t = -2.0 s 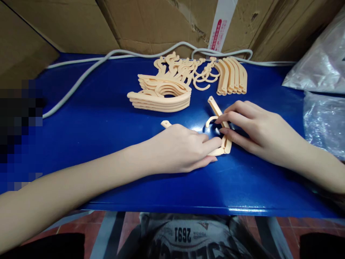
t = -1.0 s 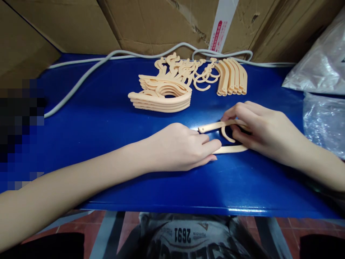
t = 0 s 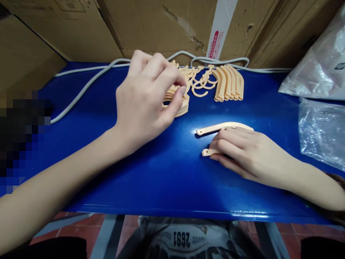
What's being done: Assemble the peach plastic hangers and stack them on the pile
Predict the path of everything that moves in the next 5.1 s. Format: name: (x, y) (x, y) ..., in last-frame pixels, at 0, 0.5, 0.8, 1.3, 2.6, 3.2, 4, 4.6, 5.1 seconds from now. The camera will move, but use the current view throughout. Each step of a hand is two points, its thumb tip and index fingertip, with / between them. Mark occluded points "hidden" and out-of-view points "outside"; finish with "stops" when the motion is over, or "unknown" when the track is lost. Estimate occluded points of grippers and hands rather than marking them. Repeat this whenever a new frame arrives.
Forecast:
peach folding hanger body with hook: (226, 132) (233, 131) (236, 134) (237, 134) (236, 126) (236, 123) (237, 122) (239, 121) (236, 123)
peach hanger end clip: hidden hidden (173, 72) (172, 75) (215, 141) (208, 132) (205, 137) (200, 137) (200, 138)
left hand: (185, 86)/(180, 88) (181, 64)/(174, 63) (178, 72)/(164, 71) (175, 70)/(164, 76) (200, 142)/(215, 144) (209, 133)/(197, 137) (205, 139)/(200, 142) (208, 144)/(192, 141) (207, 145)/(190, 139)
right hand: (212, 156)/(212, 153) (222, 158)/(214, 155) (222, 161)/(212, 158) (217, 158)/(211, 155) (216, 148)/(215, 146) (219, 145)/(216, 141) (219, 144)/(213, 138) (220, 143)/(209, 134) (217, 144)/(207, 134)

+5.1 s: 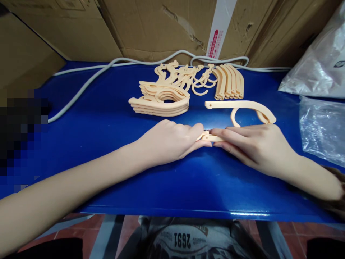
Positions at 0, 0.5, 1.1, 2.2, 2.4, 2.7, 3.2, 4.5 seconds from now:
peach folding hanger body with hook: (237, 120) (235, 123) (229, 124) (232, 124) (231, 123) (229, 124) (231, 117) (231, 135)
left hand: (208, 144)/(191, 137) (211, 143)/(188, 139) (211, 146)/(189, 140) (212, 144)/(187, 137) (208, 141)/(186, 134) (207, 140)/(185, 131) (208, 144)/(186, 135) (215, 142)/(216, 123)
right hand: (219, 142)/(208, 132) (218, 145)/(209, 139) (217, 147)/(212, 150) (216, 144)/(206, 140) (216, 143)/(205, 139) (213, 145)/(201, 139) (215, 145)/(206, 137) (234, 111)/(224, 102)

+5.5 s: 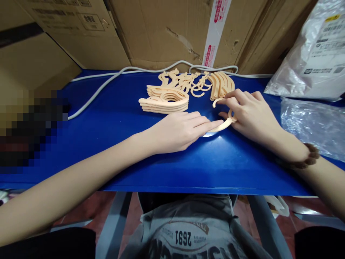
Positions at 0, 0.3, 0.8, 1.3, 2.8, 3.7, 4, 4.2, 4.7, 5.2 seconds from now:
peach folding hanger body with hook: (222, 124) (220, 128) (219, 131) (216, 142) (197, 139) (202, 139) (200, 135) (200, 135) (204, 134) (205, 134)
left hand: (204, 132)/(219, 123) (204, 131)/(208, 130) (204, 130)/(208, 131) (201, 130)/(205, 135) (196, 123)/(198, 128) (213, 135)/(209, 134) (214, 142)/(207, 136) (213, 141)/(207, 135) (214, 142)/(206, 134) (211, 141)/(206, 131)
right hand: (221, 112)/(218, 103) (218, 116)/(213, 111) (213, 126)/(210, 123) (212, 135)/(221, 132) (211, 145)/(205, 143) (211, 140)/(212, 143) (212, 139)/(212, 144) (210, 139)/(210, 143) (206, 141)/(217, 137) (211, 139)/(217, 133)

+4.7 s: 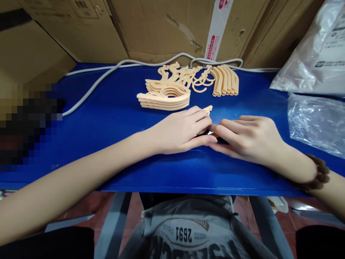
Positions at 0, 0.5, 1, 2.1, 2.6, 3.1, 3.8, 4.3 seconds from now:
peach folding hanger body with hook: (206, 132) (207, 132) (208, 133) (213, 133) (213, 134) (211, 132) (210, 133) (208, 132)
peach hanger end clip: hidden hidden hidden (186, 75) (184, 73) (201, 45) (258, 119) (245, 118)
left hand: (218, 140)/(208, 132) (214, 139)/(208, 129) (214, 142)/(207, 132) (220, 148)/(213, 144) (220, 149)/(213, 143) (216, 142)/(211, 142) (212, 143)/(204, 146) (212, 142)/(204, 144)
right hand: (209, 140)/(220, 135) (214, 137)/(221, 131) (212, 139)/(220, 132) (189, 77)/(186, 75) (189, 67)/(188, 71) (216, 35)/(212, 33) (240, 104)/(233, 103) (240, 103)/(230, 123)

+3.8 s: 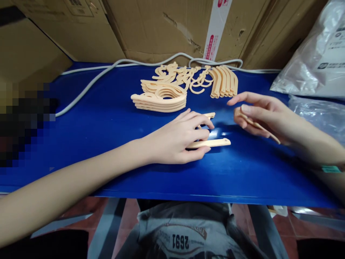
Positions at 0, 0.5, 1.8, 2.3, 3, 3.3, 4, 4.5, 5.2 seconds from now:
peach hanger end clip: (254, 123) (242, 123) (223, 129) (230, 134) (231, 133) (231, 133) (231, 136) (230, 134) (231, 132)
left hand: (206, 147)/(199, 150) (207, 146)/(199, 147) (207, 143)/(201, 143) (208, 142)/(202, 143) (208, 142)/(202, 142) (208, 142)/(200, 142) (206, 142)/(197, 142) (205, 142)/(199, 142) (206, 141)/(201, 141)
right hand: (236, 108)/(229, 106) (236, 106)/(226, 127) (222, 131)/(219, 136) (220, 139)/(216, 138) (221, 138)/(218, 135) (220, 138)/(218, 134) (219, 142)/(222, 138) (222, 138)/(220, 138) (218, 138)/(220, 134)

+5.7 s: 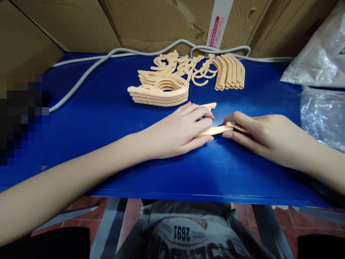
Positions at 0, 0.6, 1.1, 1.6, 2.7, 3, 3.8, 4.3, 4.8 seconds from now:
left hand: (211, 138)/(206, 137) (211, 138)/(204, 136) (211, 138)/(203, 136) (214, 134)/(210, 131) (213, 134)/(208, 131) stops
right hand: (226, 132)/(227, 131) (227, 134)/(228, 131) (227, 135)/(227, 132) (227, 128)/(227, 129) (225, 129)/(234, 131) (225, 133)/(236, 133) (225, 132)/(242, 138) (225, 130)/(242, 136) (222, 133)/(239, 136)

